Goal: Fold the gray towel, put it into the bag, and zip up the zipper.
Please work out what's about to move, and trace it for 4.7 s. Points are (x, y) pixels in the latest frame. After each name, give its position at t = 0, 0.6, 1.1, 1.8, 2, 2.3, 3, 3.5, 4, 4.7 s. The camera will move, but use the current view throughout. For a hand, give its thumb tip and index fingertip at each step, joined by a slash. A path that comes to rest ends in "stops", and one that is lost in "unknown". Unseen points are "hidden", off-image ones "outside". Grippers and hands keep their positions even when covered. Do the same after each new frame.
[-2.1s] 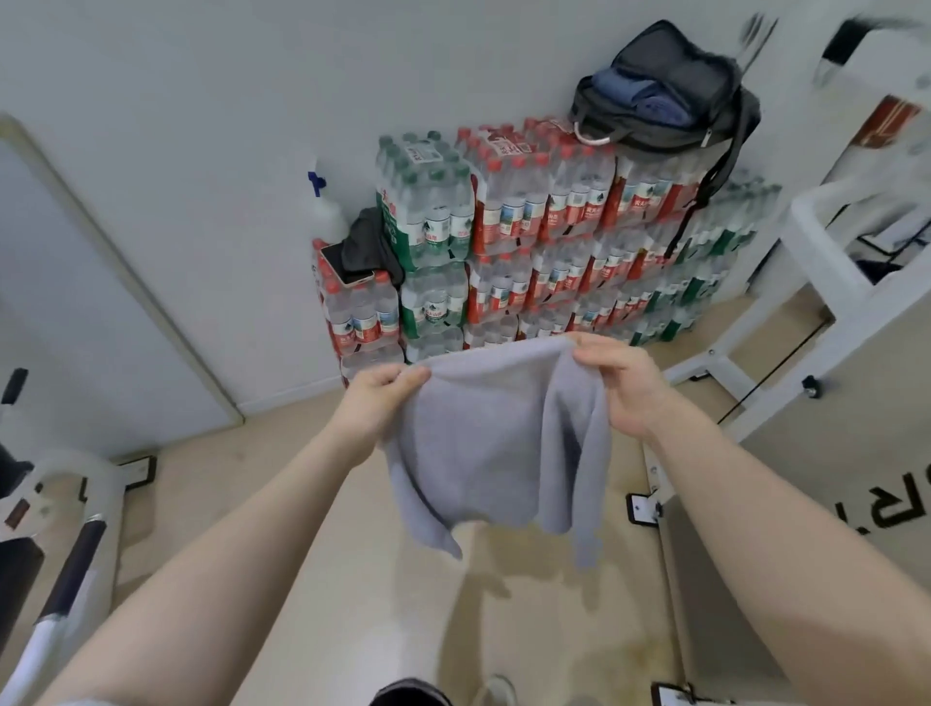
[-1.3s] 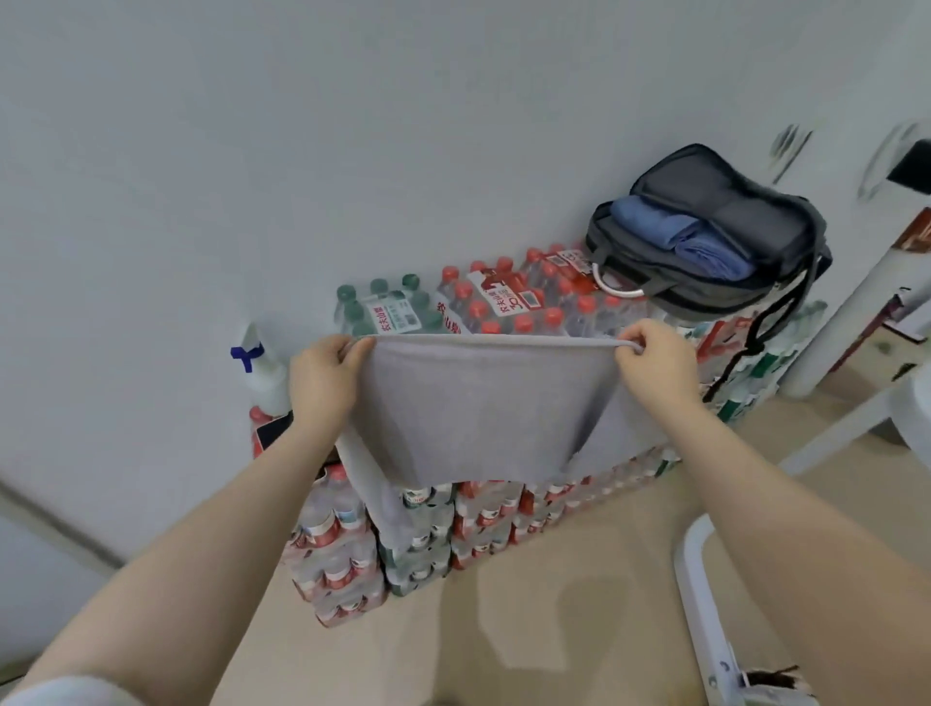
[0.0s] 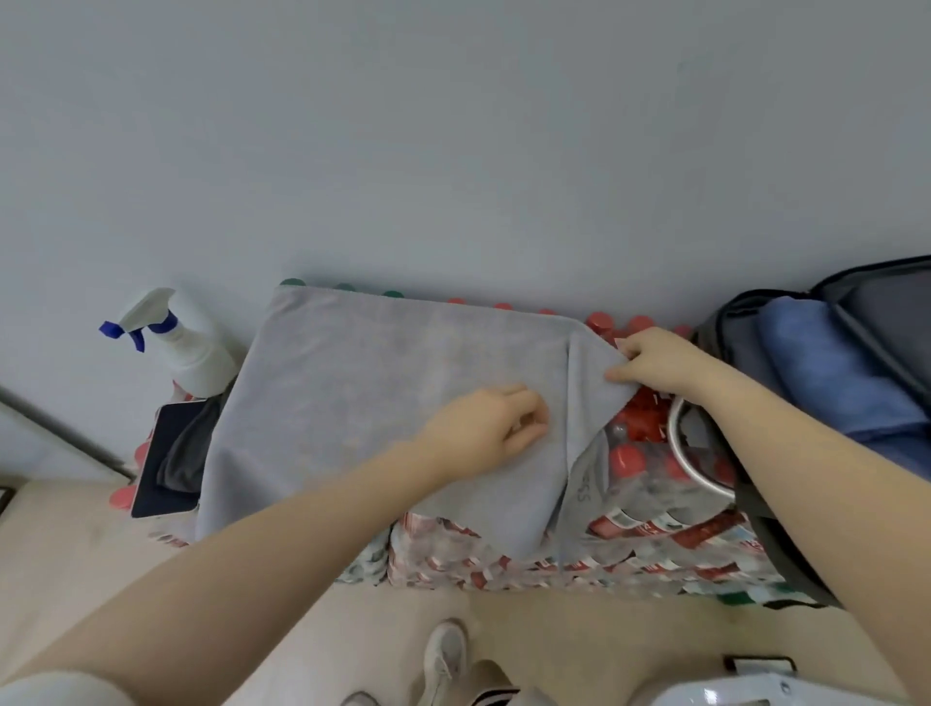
gray towel: (415, 400) (484, 409) (485, 418) (408, 439) (399, 434) (374, 431) (387, 411) (447, 412) (538, 429) (533, 451)
left hand: (539, 421)/(535, 413) (665, 434)/(649, 432) (634, 444)/(627, 420) (203, 421)/(223, 443) (227, 414)/(251, 446) (204, 391)/(203, 403) (144, 390)/(131, 404) (169, 293)/(171, 299) (620, 432)/(622, 427) (602, 398)/(608, 407)
right hand: (602, 375)/(626, 381) (655, 303)/(674, 314) (569, 330)/(557, 320) (235, 302)/(239, 317) (243, 337)/(252, 333) (249, 341)/(228, 328) (248, 208)/(234, 219) (275, 164)/(257, 160) (592, 268)/(576, 267) (645, 364)/(645, 355)

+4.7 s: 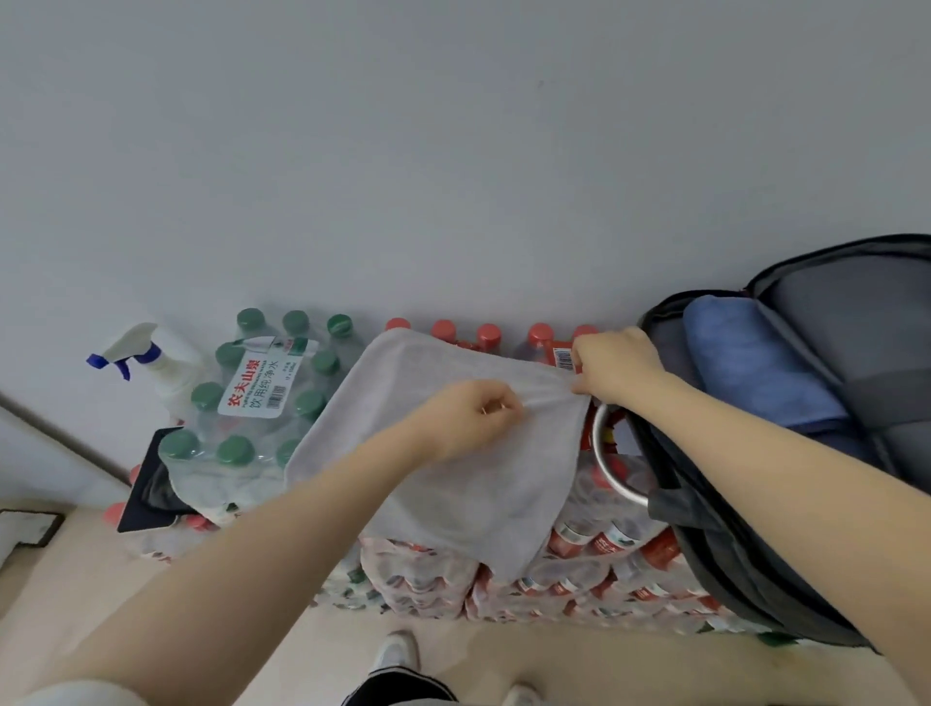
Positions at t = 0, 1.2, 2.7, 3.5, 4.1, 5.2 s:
gray towel: (458, 463) (433, 447) (381, 415) (380, 416) (361, 428) (361, 438)
left hand: (513, 407)/(521, 416) (354, 341)/(334, 343) (263, 289)/(262, 293) (315, 362)/(303, 325) (208, 480)/(201, 452) (239, 519)/(247, 518)
right hand: (578, 373)/(581, 364) (571, 321)/(561, 317) (503, 298)/(493, 292) (443, 362)/(461, 329) (515, 471)/(510, 469) (487, 510)/(482, 542)

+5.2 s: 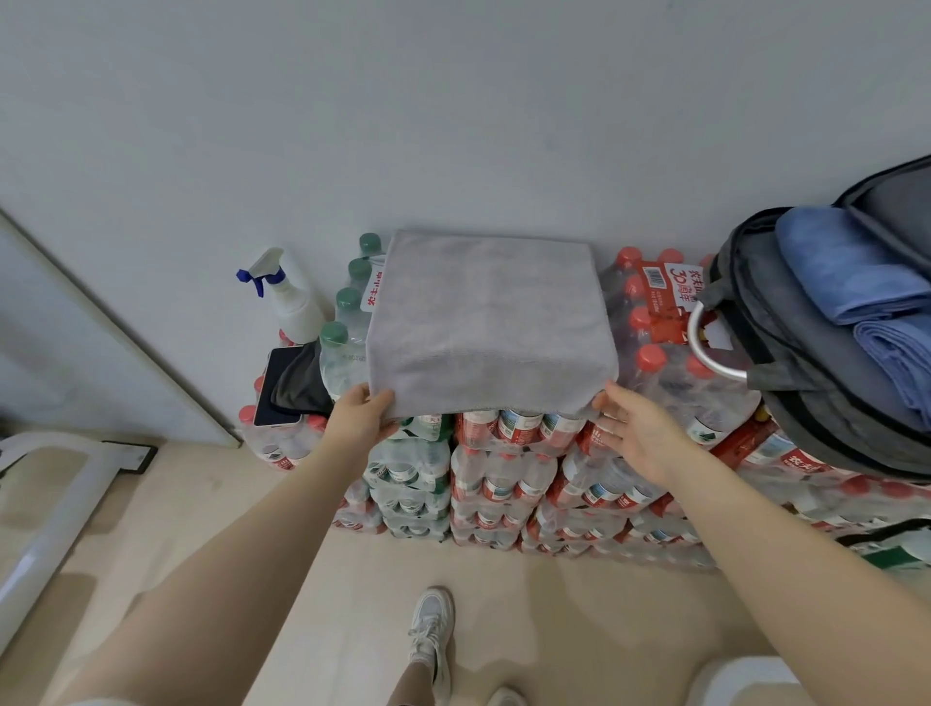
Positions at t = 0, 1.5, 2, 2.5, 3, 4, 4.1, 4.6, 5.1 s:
gray towel: (492, 323) (500, 317) (494, 302) (497, 300) (482, 299) (524, 286) (512, 281) (498, 296) (487, 283)
left hand: (388, 389)/(393, 390) (380, 312)/(384, 326) (411, 242)/(402, 271) (397, 240)/(397, 238) (451, 262)/(429, 238) (608, 293)/(585, 259) (587, 282)/(577, 256) (474, 263)/(461, 249) (469, 265)/(461, 269)
right hand: (598, 385)/(598, 405) (633, 329)/(628, 323) (586, 260)/(581, 268) (590, 254)/(598, 260) (517, 269)/(530, 245) (614, 249)/(601, 240) (586, 252)/(574, 239) (519, 265)/(527, 272) (496, 267)/(520, 243)

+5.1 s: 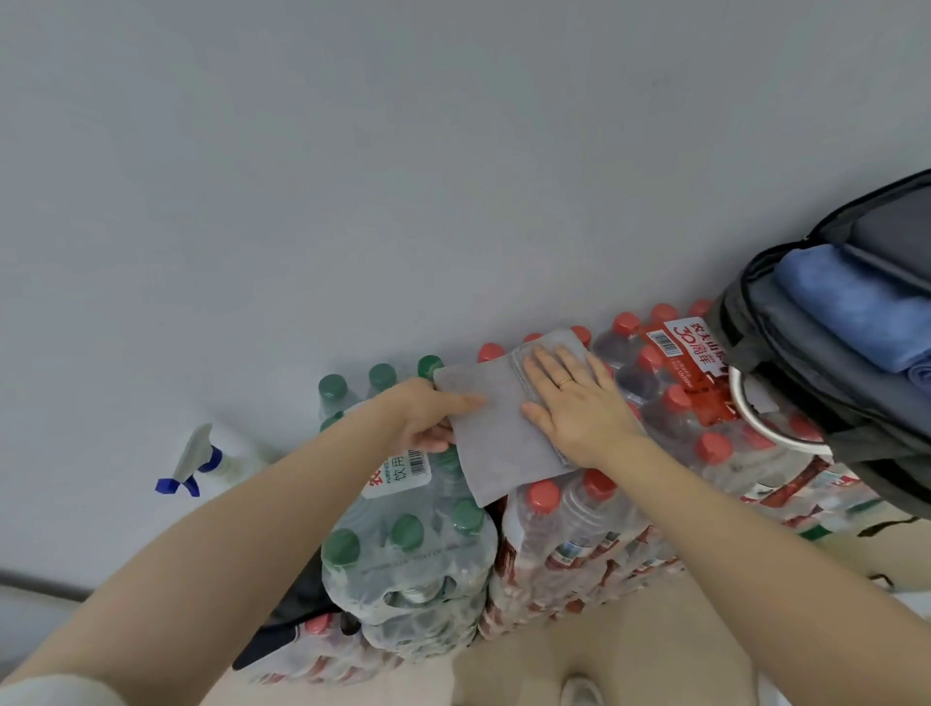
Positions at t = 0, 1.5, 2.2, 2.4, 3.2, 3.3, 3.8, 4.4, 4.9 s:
gray towel: (512, 415) (582, 393) (569, 391) (568, 390) outside outside outside outside outside
gray backpack: (836, 342) (836, 342) (836, 342) (836, 342) (836, 342) (836, 342) outside outside outside
left hand: (486, 401)/(474, 406) (604, 387)/(591, 353) (575, 482)/(582, 375) (585, 485)/(590, 373) outside outside outside outside outside
right hand: (528, 403)/(524, 349) (602, 402)/(586, 369) (632, 450)/(575, 391) (620, 426)/(580, 390) outside outside outside outside outside

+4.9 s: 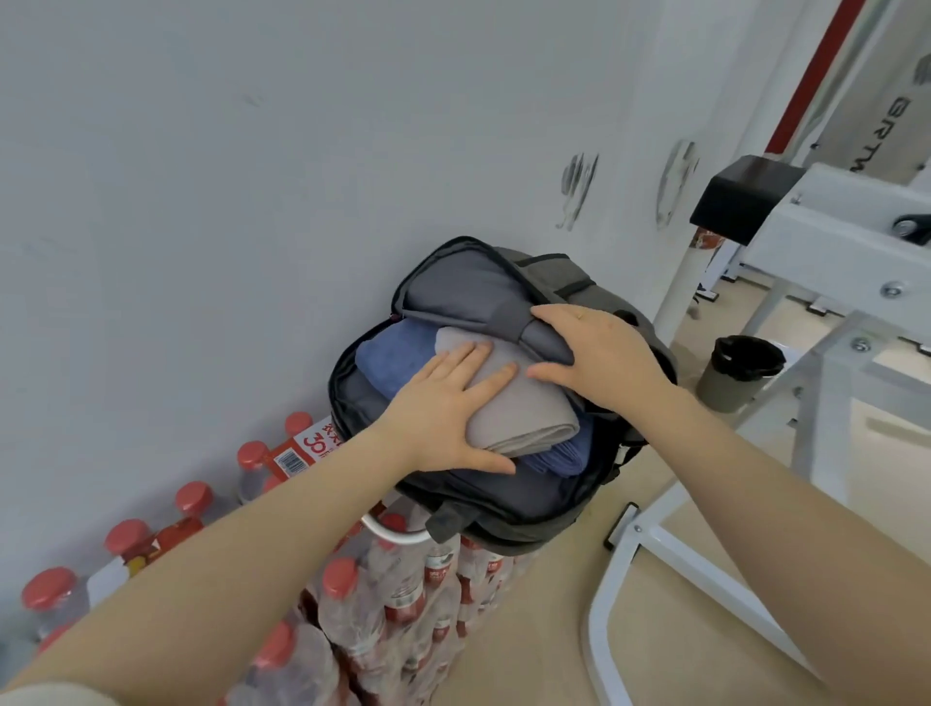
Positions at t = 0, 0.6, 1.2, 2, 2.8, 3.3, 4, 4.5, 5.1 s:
gray towel: (506, 396) (496, 396) (531, 435) (531, 435) hidden hidden hidden hidden hidden
gray backpack: (502, 390) (498, 389) (492, 389) (545, 387) (535, 406) (526, 392) (517, 426) (506, 406) (478, 412)
left hand: (515, 461)/(514, 357) (499, 430)/(467, 371) (525, 412)/(512, 349) (513, 398)/(556, 334) (574, 523)/(540, 535) (540, 518)/(585, 459) (505, 570)/(501, 549) (564, 409)/(550, 391) (412, 543)/(424, 528)
right hand: (525, 365)/(532, 303) (524, 381)/(534, 338) (647, 417)/(657, 376) (603, 450)/(580, 413) (604, 521)/(595, 531) (614, 457)/(618, 467) (552, 547)/(547, 549) (592, 524)/(618, 562) (512, 542)/(527, 589)

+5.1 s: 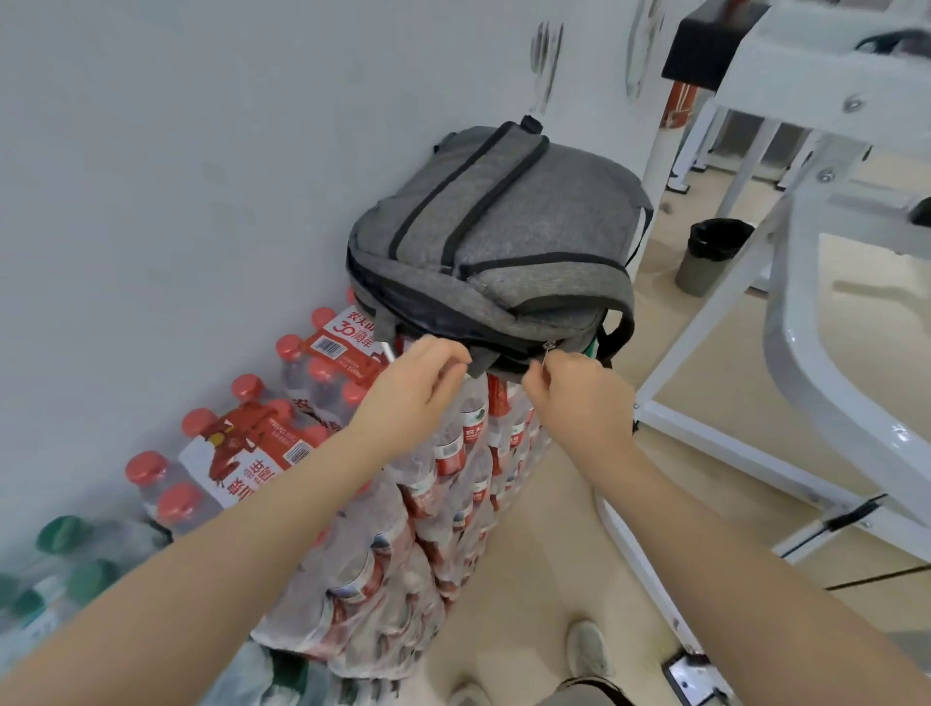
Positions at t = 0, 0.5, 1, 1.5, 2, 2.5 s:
gray backpack: (499, 247) (503, 242) (517, 247) (504, 247) (480, 246) (489, 256)
left hand: (462, 359)/(467, 354) (490, 341)/(498, 364) (409, 362)/(419, 349) (316, 267)/(315, 278) (305, 224)/(298, 219) (352, 255)/(347, 265)
right hand: (543, 355)/(562, 383) (493, 369)/(508, 364) (520, 353)/(501, 323) (473, 313)/(464, 294) (322, 248)/(335, 242) (339, 221)/(349, 215)

